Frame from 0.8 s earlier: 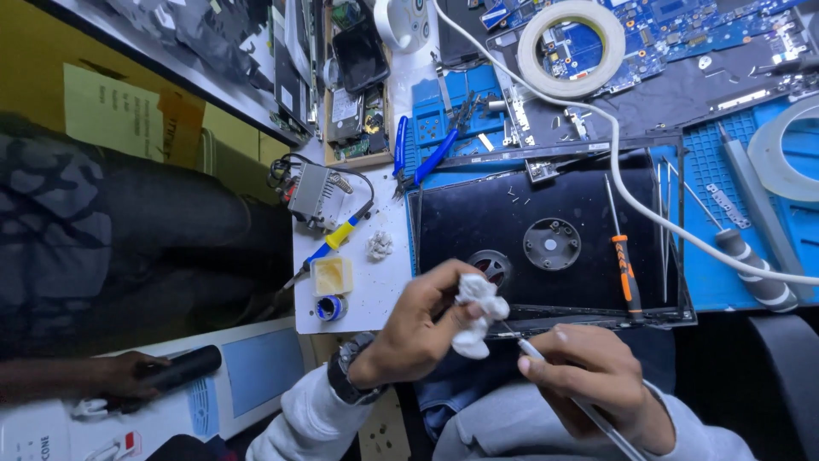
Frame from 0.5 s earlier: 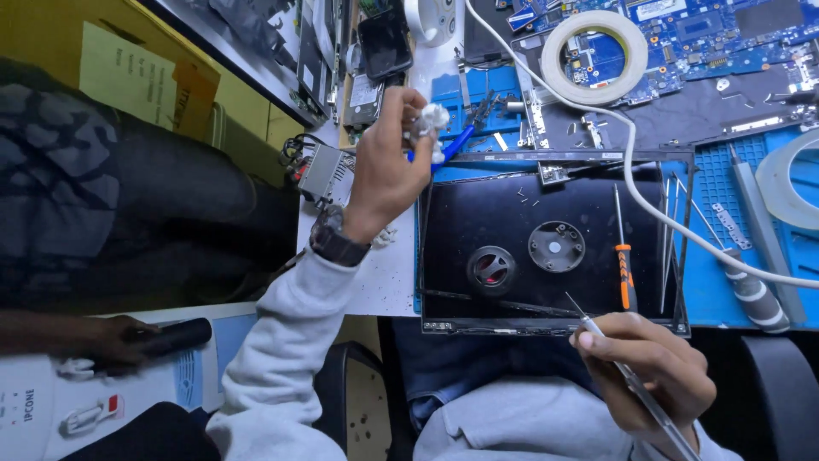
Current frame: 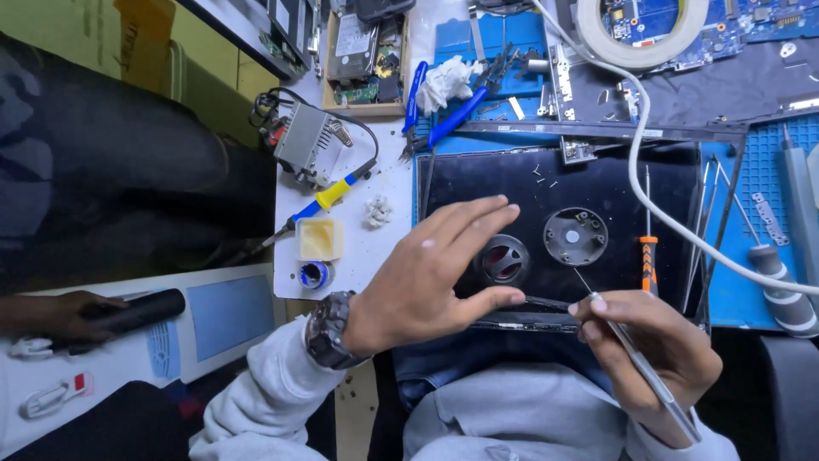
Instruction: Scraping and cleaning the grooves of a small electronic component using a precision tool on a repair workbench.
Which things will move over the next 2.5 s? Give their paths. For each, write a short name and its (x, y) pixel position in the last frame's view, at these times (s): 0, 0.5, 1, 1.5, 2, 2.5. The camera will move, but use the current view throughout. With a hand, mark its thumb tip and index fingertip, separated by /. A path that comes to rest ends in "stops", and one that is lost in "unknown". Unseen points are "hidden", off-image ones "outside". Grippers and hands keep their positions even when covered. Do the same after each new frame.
silver precision knife: (637, 359) (591, 332) (554, 324) (567, 324) (539, 329) (540, 321)
round black component with red center: (503, 260) (489, 264) (490, 255) (481, 264) stops
left hand: (523, 294)/(515, 204) (504, 294)/(495, 234) (497, 298)/(492, 226) (489, 293)/(480, 239) (491, 289)/(488, 238) (485, 286)/(487, 239)
right hand: (590, 323)/(603, 301) (546, 303)/(558, 285) (528, 297)/(536, 275) (544, 296)/(548, 279) (521, 302)/(521, 288) (520, 292)/(519, 282)

